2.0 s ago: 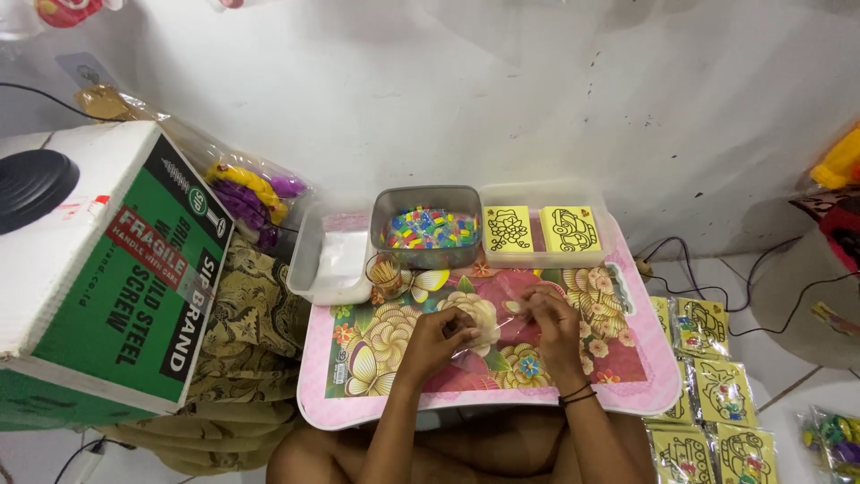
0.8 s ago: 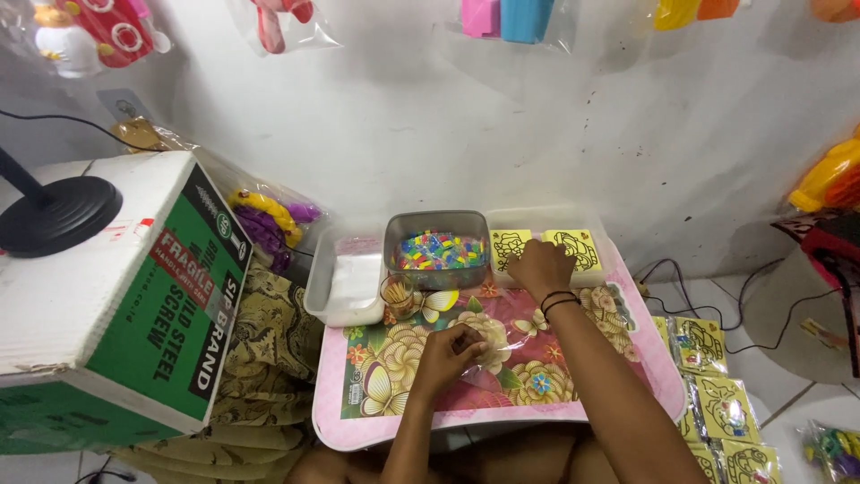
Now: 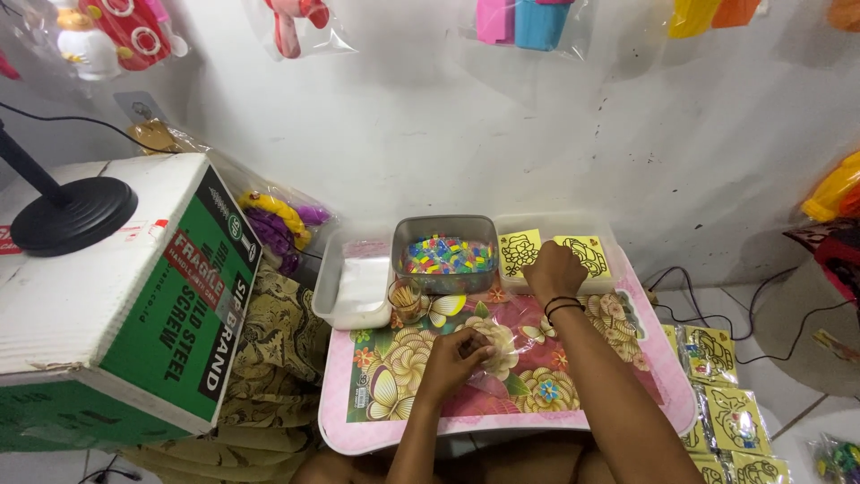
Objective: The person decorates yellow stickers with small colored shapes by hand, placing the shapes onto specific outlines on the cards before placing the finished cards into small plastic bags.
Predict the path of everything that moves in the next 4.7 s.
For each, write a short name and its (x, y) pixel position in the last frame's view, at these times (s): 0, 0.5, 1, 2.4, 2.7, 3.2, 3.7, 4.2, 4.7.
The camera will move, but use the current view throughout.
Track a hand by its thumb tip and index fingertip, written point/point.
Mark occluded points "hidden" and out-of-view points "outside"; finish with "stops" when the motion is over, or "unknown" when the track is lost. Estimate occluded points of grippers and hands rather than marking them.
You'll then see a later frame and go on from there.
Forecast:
clear plastic bag: (494, 355) (496, 354) (496, 355) (489, 379) (497, 369) (493, 374) stops
yellow card with grape outline: (520, 253) (513, 247) (590, 265) (563, 306) (560, 309) (556, 312) (550, 315) (533, 331) (532, 344)
left hand: (493, 352)/(490, 351) (493, 352)/(489, 352) (492, 352)/(489, 349) (499, 362)/(497, 359) (500, 358)/(493, 357) (498, 356)/(495, 356) (497, 356)/(496, 357) (504, 358)/(505, 363) (499, 360)/(495, 369)
right hand: (528, 270)/(544, 269) (531, 255)/(531, 256) (588, 280)/(634, 257) (586, 317)/(604, 293) (581, 318)/(598, 293) (576, 318)/(590, 294) (571, 321)/(582, 295) (559, 327)/(560, 302) (559, 320)/(556, 299)

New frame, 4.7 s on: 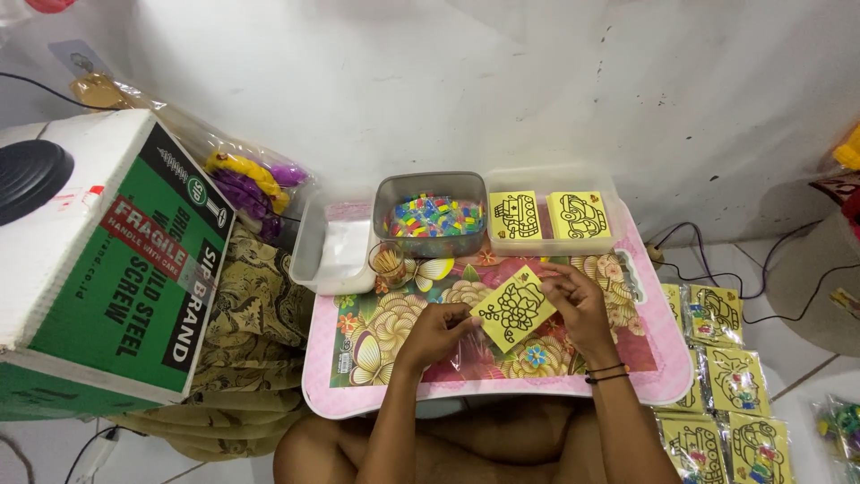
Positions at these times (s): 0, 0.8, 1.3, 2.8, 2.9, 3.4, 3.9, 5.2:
clear plastic bag: (473, 344) (473, 343) (476, 344) (472, 339) (472, 339) (473, 341) (478, 325) (480, 315)
yellow card with grape outline: (515, 308) (584, 253) (564, 269) (537, 286) (537, 287) (521, 299) (528, 292) (517, 301)
left hand: (478, 326)/(474, 335) (477, 324)/(480, 324) (478, 321)/(480, 322) (474, 316)/(477, 321) (474, 319)/(477, 320) (477, 324)/(479, 325) (479, 319)/(481, 303) (472, 311)/(470, 288)
right hand: (543, 283)/(541, 261) (573, 275)/(589, 262) (568, 276)/(606, 255) (555, 277)/(575, 258) (554, 278)/(572, 261) (533, 294)/(543, 264) (547, 283)/(555, 268) (548, 279)/(548, 278)

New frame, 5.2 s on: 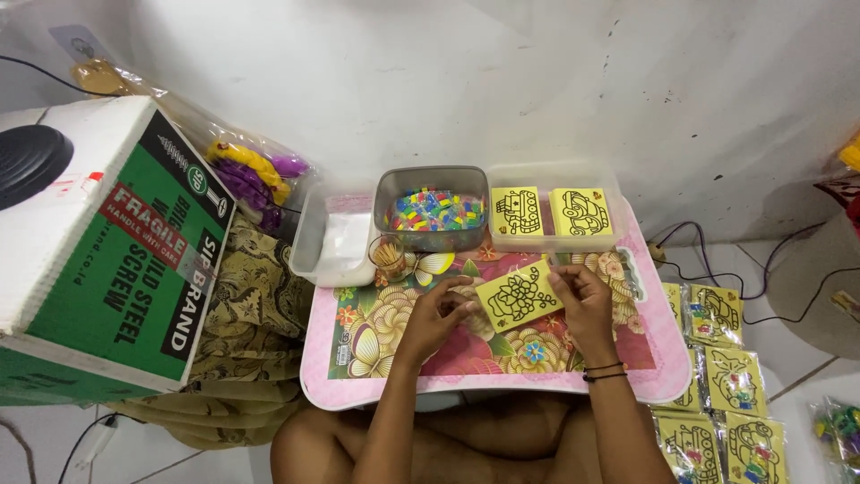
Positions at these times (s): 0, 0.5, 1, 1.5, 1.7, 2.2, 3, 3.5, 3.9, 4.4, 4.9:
clear plastic bag: (481, 309) (487, 306) (493, 301) (489, 297) (485, 298) (479, 288) (449, 284) (442, 279) (448, 279) (463, 288) (464, 296)
yellow card with grape outline: (519, 296) (507, 301) (501, 296) (484, 298) (479, 298) (468, 289) (443, 286) (438, 280) (442, 281) (451, 290) (450, 298)
small packet of colored pieces: hidden hidden hidden hidden hidden hidden hidden hidden (412, 220) (507, 225) (513, 278)
left hand: (473, 305)/(472, 282) (472, 307)/(467, 275) (467, 305)/(458, 268) (462, 300)/(452, 262) (456, 298)/(456, 269) (444, 292)/(445, 274) (420, 288)/(423, 284) (414, 284)/(416, 267) (418, 282)/(419, 266) (425, 286)/(425, 271) (425, 290)/(432, 280)
right hand: (550, 275)/(550, 274) (544, 277)/(538, 274) (530, 291)/(535, 276) (521, 300)/(523, 284) (514, 301)/(515, 283) (540, 273)/(542, 282) (432, 216)/(430, 207) (425, 229)/(404, 218) (412, 213)/(406, 215) (519, 225)/(517, 212) (528, 278)/(529, 267)

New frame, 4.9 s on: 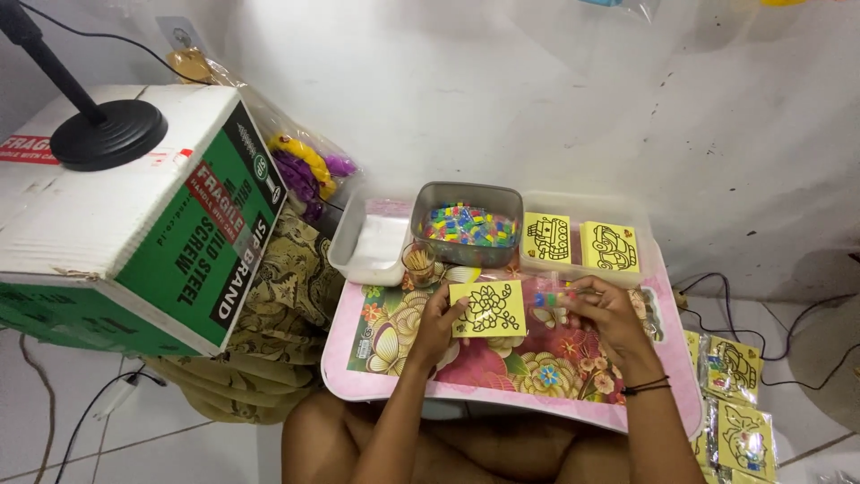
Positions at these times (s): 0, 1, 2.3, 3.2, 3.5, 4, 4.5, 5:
small packet of colored pieces: (550, 298) (491, 302) (481, 296) (463, 287) (457, 284) (459, 281) (467, 283) (468, 284)
wooden toothpick: hidden hidden hidden hidden hidden hidden (541, 266) (580, 293)
right hand: (564, 300)/(566, 289) (503, 308)/(513, 298) (500, 296)/(509, 300) (445, 264)/(445, 260) (443, 264)/(444, 261) (445, 267)/(438, 264) (556, 265)/(557, 254) (595, 294)/(595, 288)

